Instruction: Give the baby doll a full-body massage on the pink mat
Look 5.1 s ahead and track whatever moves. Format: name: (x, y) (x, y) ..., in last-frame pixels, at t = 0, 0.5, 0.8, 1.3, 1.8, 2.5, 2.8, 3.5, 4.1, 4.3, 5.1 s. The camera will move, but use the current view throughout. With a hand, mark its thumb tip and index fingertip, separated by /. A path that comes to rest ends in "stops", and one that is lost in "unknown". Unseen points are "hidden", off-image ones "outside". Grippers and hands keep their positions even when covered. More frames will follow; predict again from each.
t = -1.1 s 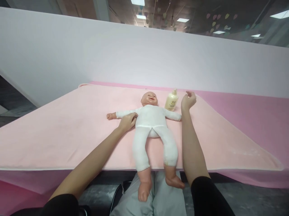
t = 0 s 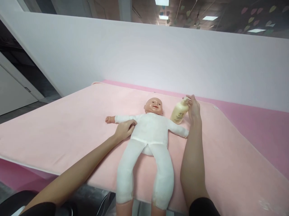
left hand: (133, 125)/(136, 125) (133, 126)/(137, 126) (135, 125)/(139, 124) (138, 121)/(142, 119) (131, 120)/(132, 119) (115, 113)/(112, 111) (120, 111)/(118, 113) (118, 112)/(117, 110) (117, 112)/(118, 111) (115, 112)/(118, 111) (118, 113)/(118, 112)
right hand: (193, 94)/(186, 96) (193, 95)/(187, 99) (193, 97)/(188, 99) (194, 99)/(189, 99) (205, 102)/(203, 101) (193, 129)/(195, 127) (189, 127)/(192, 125) (194, 128)/(197, 127) (194, 129)/(196, 127) (194, 128)/(195, 127) (192, 126)/(197, 125)

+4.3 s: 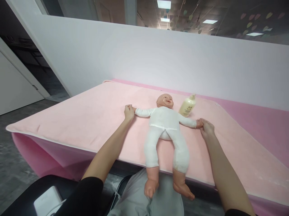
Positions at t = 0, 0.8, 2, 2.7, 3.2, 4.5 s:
right hand: (199, 120)/(201, 119) (198, 118)/(203, 117) (201, 118)/(205, 118) (199, 120)/(206, 115) stops

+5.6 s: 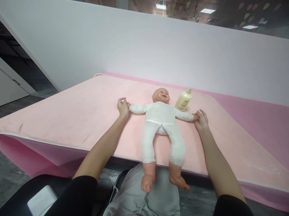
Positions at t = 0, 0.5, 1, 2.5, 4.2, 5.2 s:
right hand: (196, 111)/(200, 110) (195, 112)/(200, 110) (194, 113)/(200, 109) (198, 111)/(199, 112) (202, 111)/(200, 112) (203, 114)/(202, 112)

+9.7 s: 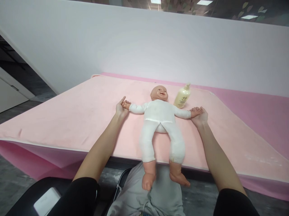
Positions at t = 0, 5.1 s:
baby doll in white suit: (159, 116) (153, 111)
right hand: (200, 107)/(199, 111) (156, 88)/(162, 86)

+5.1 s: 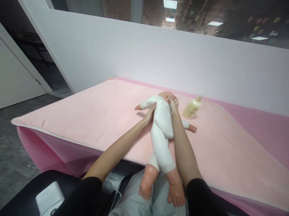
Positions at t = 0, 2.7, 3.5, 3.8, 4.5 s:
right hand: (168, 96)/(174, 95) (172, 98)/(172, 100) (176, 117)/(174, 116) stops

